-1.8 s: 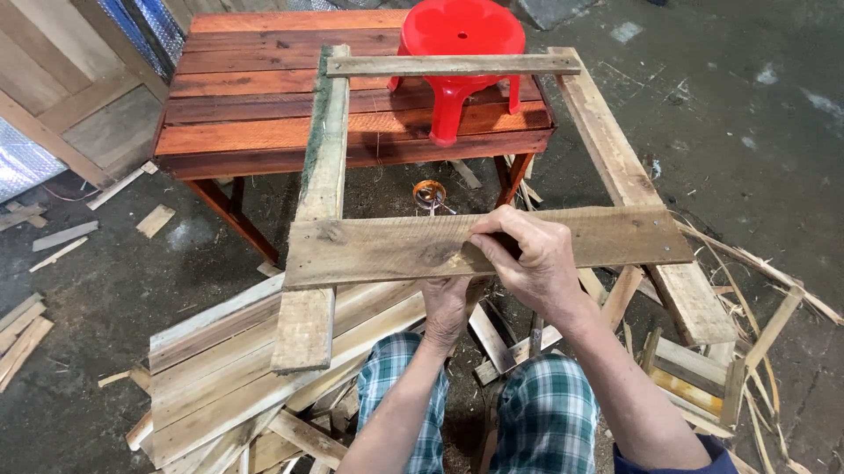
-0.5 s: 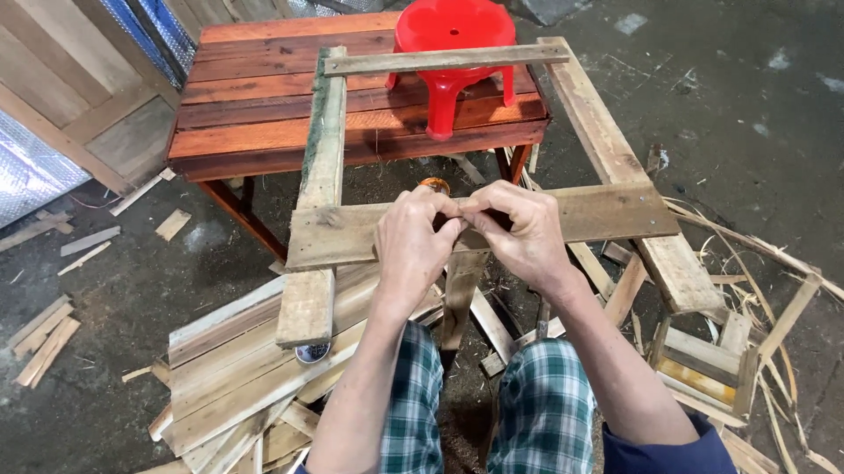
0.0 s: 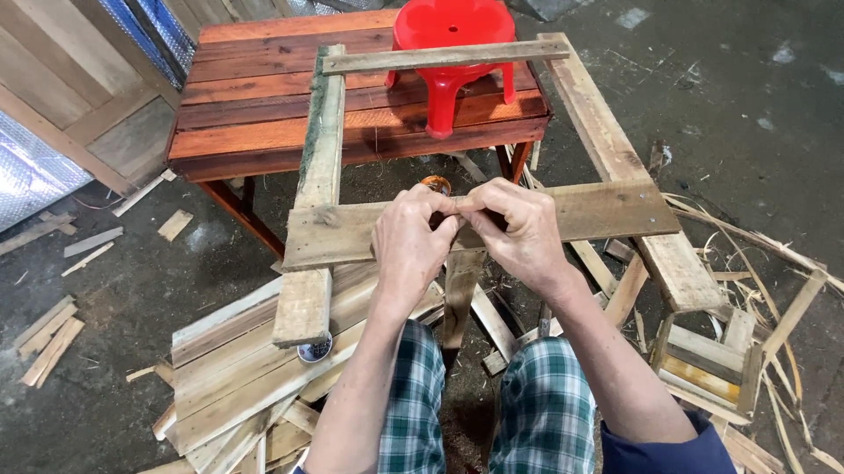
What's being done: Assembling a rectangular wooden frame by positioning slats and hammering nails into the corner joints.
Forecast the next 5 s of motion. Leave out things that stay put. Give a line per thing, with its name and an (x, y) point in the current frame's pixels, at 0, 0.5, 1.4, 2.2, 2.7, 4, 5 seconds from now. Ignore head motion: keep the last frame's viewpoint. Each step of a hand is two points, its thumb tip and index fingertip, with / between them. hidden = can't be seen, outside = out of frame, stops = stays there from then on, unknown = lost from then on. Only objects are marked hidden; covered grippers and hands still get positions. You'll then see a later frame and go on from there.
claw hammer: hidden hidden (616, 314) (585, 291) (666, 350) (762, 288) (607, 209)
small metal nail: (459, 208) (461, 209) (450, 223) (459, 220) (455, 213) (459, 205) (469, 211)
rectangular wooden frame: (481, 222) (480, 223) (501, 226) (516, 223) (492, 224) (470, 222) (473, 223)
left hand: (459, 220)/(461, 218) (458, 224)/(459, 219) (444, 230)/(442, 230) (455, 228)/(451, 232) (454, 221)/(447, 227) (462, 213)/(457, 215) (462, 222)/(465, 212)
right hand: (465, 209)/(459, 215) (507, 229)/(494, 223) outside (530, 370)/(533, 379) (604, 376)/(609, 386) (729, 350)/(710, 314) (597, 270)/(591, 175)

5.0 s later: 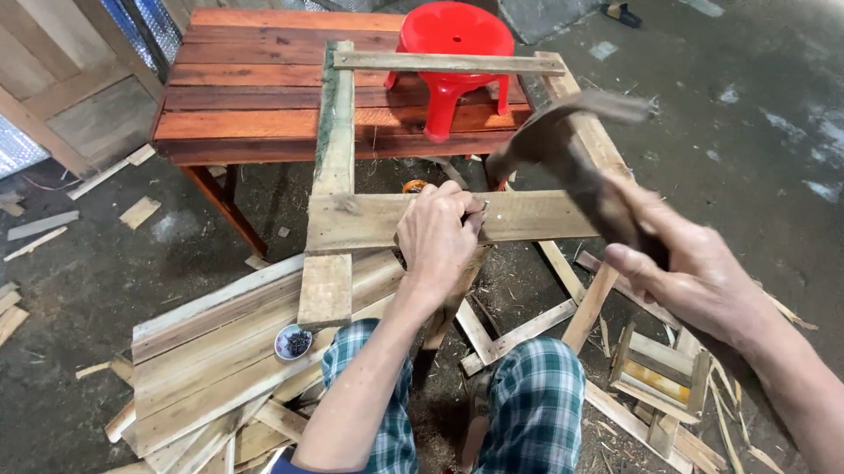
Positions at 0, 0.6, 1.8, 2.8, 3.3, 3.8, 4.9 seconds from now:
claw hammer: (609, 211) (599, 215) (595, 215) (610, 252) (612, 257) (604, 255) (590, 190)
left hand: (473, 217)/(477, 207) (482, 215)/(483, 212) (454, 226)/(465, 211) (459, 261)/(468, 250) (474, 243)/(469, 228) (472, 258)/(474, 237) (499, 259)/(482, 230)
right hand: (609, 261)/(605, 176) (604, 264)/(603, 182) (607, 267)/(594, 176) (590, 268)/(604, 196) (595, 271)/(606, 219) (589, 274)/(597, 223) (572, 215)/(591, 207)

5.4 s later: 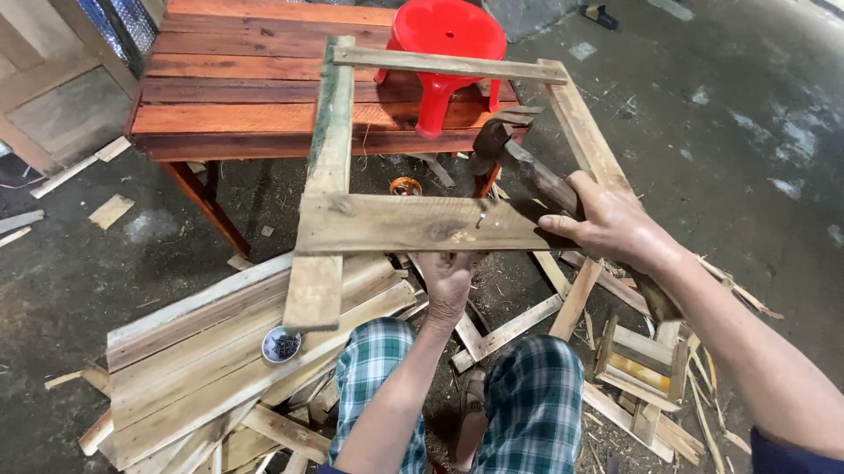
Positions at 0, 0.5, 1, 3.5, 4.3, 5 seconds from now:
claw hammer: (561, 195) (589, 184) (648, 219) (578, 246) (640, 258) (780, 248)
rectangular wooden frame: (468, 225) (484, 228) stops
left hand: (480, 244)/(473, 226) (495, 261)/(491, 240) (473, 256)/(492, 252) (474, 255)/(489, 236) (493, 258)/(487, 235) (487, 264)/(475, 233)
right hand: (540, 227)/(568, 206) (574, 209)/(592, 208) (650, 256)/(645, 169) (598, 293)/(581, 216) (649, 299)/(642, 212) (760, 278)/(797, 175)

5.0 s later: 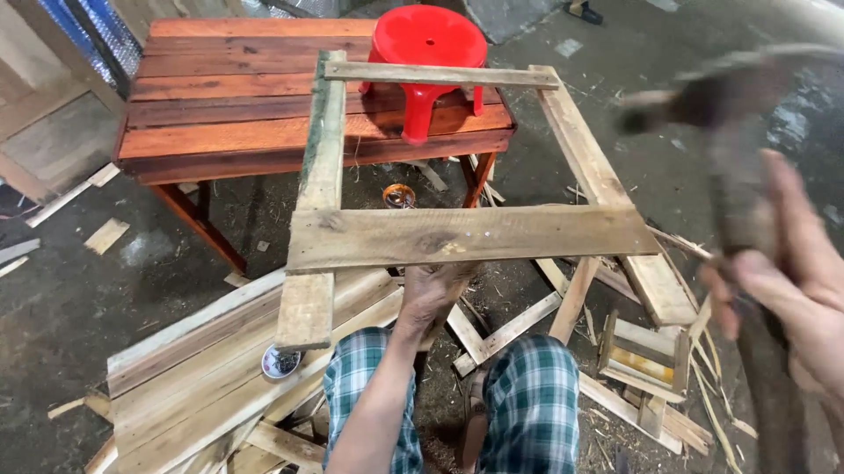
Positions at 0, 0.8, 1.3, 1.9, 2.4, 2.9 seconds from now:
claw hammer: (749, 237) outside hidden hidden hidden hidden
rectangular wooden frame: (468, 234) (446, 236) (446, 217) (462, 221) (481, 219) (500, 230)
left hand: (473, 268)/(459, 238) (459, 267)/(447, 247) (442, 269)/(433, 257) (460, 289)/(456, 265) (393, 316)/(416, 310) (427, 335)/(456, 324)
right hand: (732, 267)/(761, 164) outside unknown

